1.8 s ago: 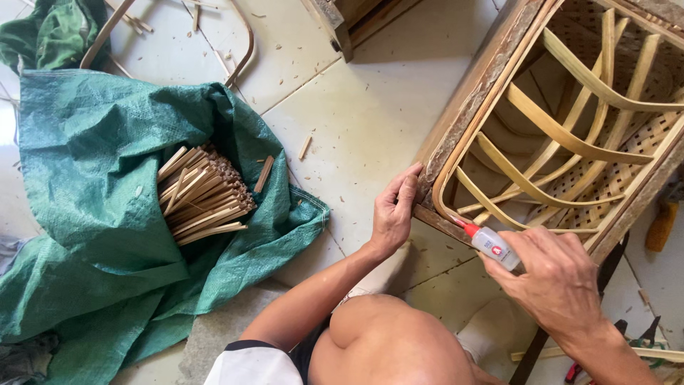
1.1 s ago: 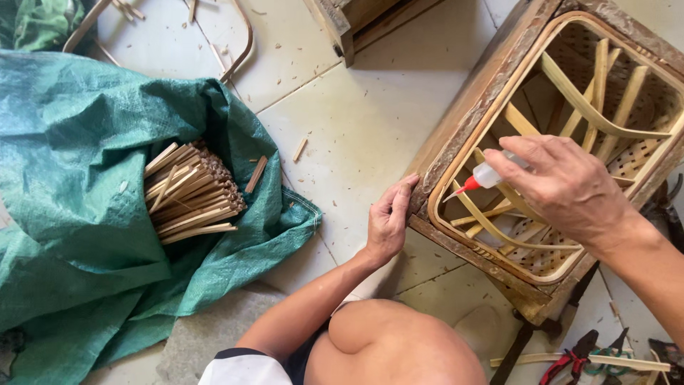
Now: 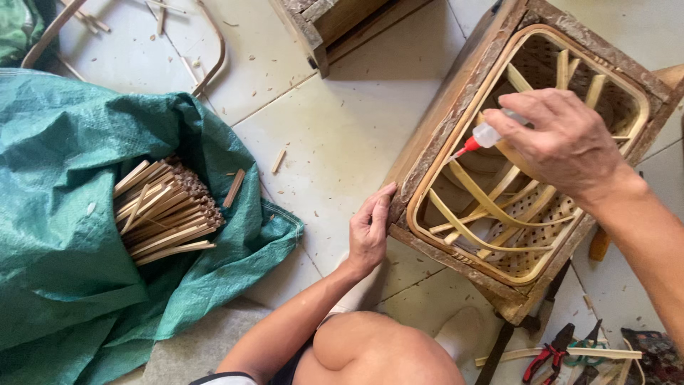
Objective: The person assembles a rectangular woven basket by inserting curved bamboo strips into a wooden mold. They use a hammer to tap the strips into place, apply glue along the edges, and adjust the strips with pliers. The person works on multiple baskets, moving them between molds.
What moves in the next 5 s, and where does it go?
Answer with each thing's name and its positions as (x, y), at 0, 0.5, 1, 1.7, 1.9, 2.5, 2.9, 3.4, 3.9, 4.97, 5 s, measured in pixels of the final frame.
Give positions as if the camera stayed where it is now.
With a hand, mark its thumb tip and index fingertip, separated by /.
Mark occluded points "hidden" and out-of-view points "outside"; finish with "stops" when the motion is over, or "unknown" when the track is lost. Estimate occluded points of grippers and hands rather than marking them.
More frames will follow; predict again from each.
small glue bottle with red nozzle: (486, 135) (485, 130) (541, 87) (589, 41) (595, 30) (635, 18) (635, 74) (651, 67) (653, 94) outside outside
wooden mold with woven basket and crossed bamboo strips: (529, 158) (534, 158) (527, 171) (527, 171) (529, 169) (536, 175) (532, 176) (530, 176) (527, 175) (479, 172) (474, 175)
left hand: (384, 201)/(394, 189) (387, 201)/(395, 188) (389, 205)/(397, 191) (389, 208)/(397, 192) (390, 210)/(397, 194) (392, 211)/(400, 195) (390, 211)/(399, 195) (389, 210)/(397, 193) (388, 206)/(395, 188) (362, 197)/(364, 187) (361, 197)/(363, 188)
right hand: (498, 135)/(493, 113) (503, 120)/(498, 106) (561, 73)/(554, 62) (609, 29)/(611, 21) (614, 18)/(618, 13) (660, 13)/(665, 9) (625, 95)/(650, 70) (647, 81)/(669, 66) (654, 113)/(673, 90) outside outside

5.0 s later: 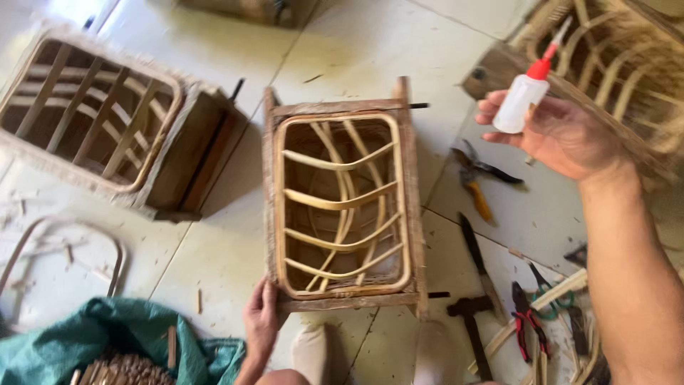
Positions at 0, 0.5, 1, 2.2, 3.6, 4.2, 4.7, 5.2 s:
small glue bottle with red nozzle: (520, 102) hidden hidden (555, 264) (337, 165) (334, 164) (305, 184) (294, 194)
wooden mold with woven basket and crossed bamboo strips: (342, 205) (369, 224) (377, 226) (354, 211) (227, 193) (217, 195) (205, 199) (192, 202)
left hand: (267, 284)/(272, 275) (299, 286)/(286, 253) (305, 287)/(284, 249) (288, 272)/(281, 239) (280, 300)/(258, 273) (279, 295)/(259, 275) stops
right hand: (529, 110)/(497, 98) (523, 191)/(525, 181) (541, 251)/(547, 251) (539, 258)/(567, 255) (368, 155)/(354, 149) (367, 154)/(351, 147) (342, 169)/(324, 166) (332, 181)/(316, 177)

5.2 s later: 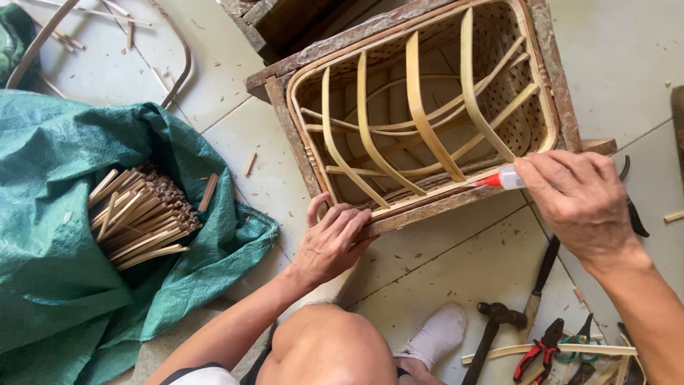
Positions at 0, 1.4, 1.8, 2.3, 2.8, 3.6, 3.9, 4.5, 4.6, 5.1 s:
small glue bottle with red nozzle: (511, 178) (475, 0) (448, 11) (636, 99) (611, 262) (577, 308) (565, 323) stops
wooden mold with woven basket and crossed bamboo strips: (420, 112) (390, 86) (386, 94) (410, 95) (363, 117) (363, 117) (363, 117) (363, 117) (408, 100) (366, 118)
wooden mold with basket and wide bamboo strips: (294, 19) (294, 19) (294, 19) (294, 19) (294, 19) outside outside outside stops
left hand: (371, 238)/(368, 212) (381, 232)/(372, 209) (384, 232)/(375, 209) (393, 237)/(382, 213) (284, 224)/(266, 208) (215, 6)/(175, 12) outside (212, 74)/(225, 68) (258, 161)/(275, 160) (219, 115)/(229, 103)
right hand: (533, 179)/(524, 163) (501, 8)/outside (472, 17)/(471, 1) (596, 126)/(612, 117) (591, 248)/(610, 253) (509, 248)/(514, 241) (471, 286)/(472, 267) (575, 179)/(588, 163) (552, 152)/(562, 147) (470, 161)/(481, 158)

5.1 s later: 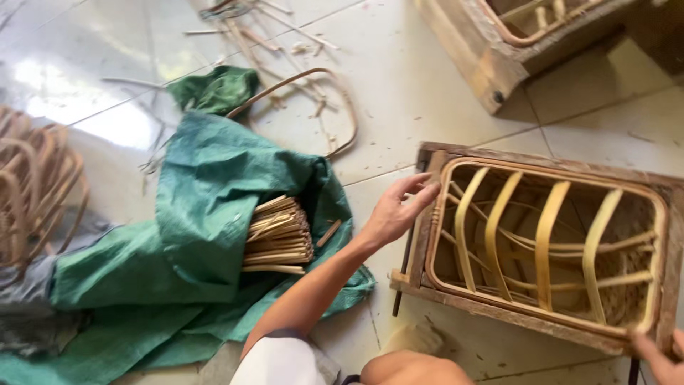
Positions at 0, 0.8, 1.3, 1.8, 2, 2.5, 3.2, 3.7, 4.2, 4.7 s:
wooden mold with woven basket and crossed bamboo strips: (545, 246) (480, 219) (474, 150) (423, 118) (383, 79) (512, 126) (469, 133) stops
left hand: (420, 199)/(420, 187) (317, 185)/(322, 170) (383, 142)/(362, 132) (366, 132)/(330, 122) (371, 137)/(339, 120) outside outside outside outside outside
right hand: (618, 316)/(629, 316) (516, 352)/(548, 330) (448, 273)/(482, 263) (408, 232)/(421, 227) (457, 246)/(482, 227) outside outside outside outside outside

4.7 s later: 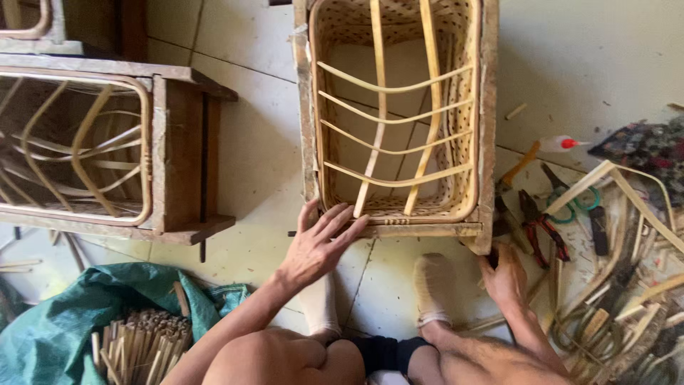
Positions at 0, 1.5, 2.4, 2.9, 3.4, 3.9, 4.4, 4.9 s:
wooden mold with open-bottomed woven basket: (395, 107) (410, 98) (398, 105) (391, 113) (388, 108) (390, 110) (391, 110) (393, 119)
dark ball-peen hammer: (492, 257) (328, 153) (286, 48) outside (498, 86) (507, 224) (464, 198) (287, 62)
left hand: (347, 239)/(366, 214) (295, 208)/(299, 189) (302, 195)/(289, 172) (343, 237)/(349, 205) (332, 238)/(355, 214) (345, 243)/(344, 207) (340, 247)/(333, 220) (292, 172)/(283, 147)
right hand: (481, 258)/(494, 247) (325, 165)/(321, 142) (290, 64)/(298, 60) outside (495, 100)/(488, 102) (510, 243)/(504, 231) (461, 217)/(453, 207) (296, 71)/(295, 65)

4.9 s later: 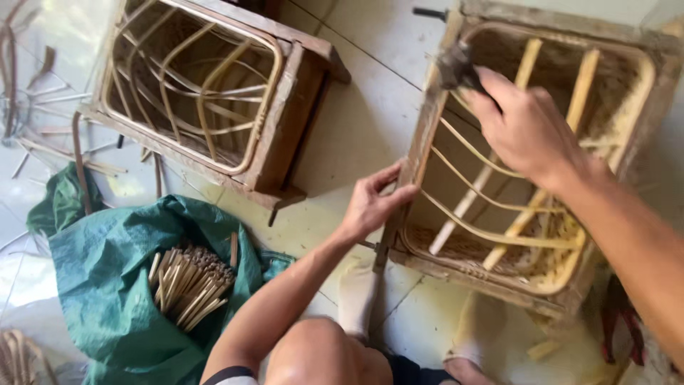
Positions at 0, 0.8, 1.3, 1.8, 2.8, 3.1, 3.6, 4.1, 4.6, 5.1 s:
wooden mold with open-bottomed woven basket: (529, 160) (509, 146) (525, 139) (506, 136) stops
dark ball-peen hammer: (470, 80) outside outside (573, 354) (585, 370) stops
pruning shears with orange and black handles: (630, 253) (630, 253) (630, 253) (630, 253) (630, 253) (630, 253) (630, 253) (596, 235) outside outside
black-bladed knife with wooden handle: hidden hidden hidden (577, 257) (621, 279) (655, 296) outside outside outside hidden
red and black handled pliers: (620, 321) (620, 321) (620, 321) (620, 321) (620, 321) (620, 321) (620, 321) (620, 321) (620, 321) (622, 302)
left hand: (414, 182)/(408, 153) (409, 177)/(400, 150) (424, 211)/(428, 184) (418, 254)/(447, 223) (417, 253)/(444, 221) (416, 252)/(443, 219) (415, 253)/(441, 220) (415, 251)/(444, 218) (416, 254)/(446, 221) (415, 257)/(441, 223)
right hand: (476, 93)/(470, 83) (586, 6)/(585, 30) outside (531, 345)/(550, 341) (560, 289)/(579, 283) (579, 303)/(598, 295) (646, 336)/(667, 325) (602, 233)/(598, 228) outside (619, 322)/(641, 318)

